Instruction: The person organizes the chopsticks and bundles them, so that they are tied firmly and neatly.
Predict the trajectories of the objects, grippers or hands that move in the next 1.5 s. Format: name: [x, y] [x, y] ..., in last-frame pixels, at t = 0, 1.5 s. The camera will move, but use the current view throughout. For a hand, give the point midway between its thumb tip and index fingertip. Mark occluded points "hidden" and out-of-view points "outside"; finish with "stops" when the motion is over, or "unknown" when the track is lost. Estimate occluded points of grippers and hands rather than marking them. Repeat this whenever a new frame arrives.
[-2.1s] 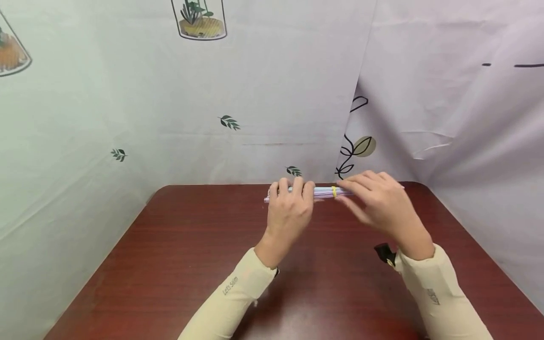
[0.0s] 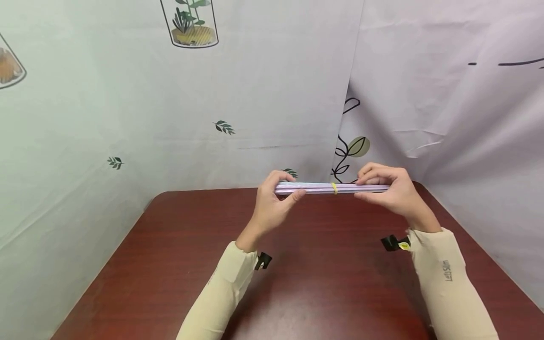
bundle of pastel chopsticks with yellow band: [332, 188] [314, 190]
left hand: [297, 189] [284, 192]
right hand: [358, 193] [338, 191]

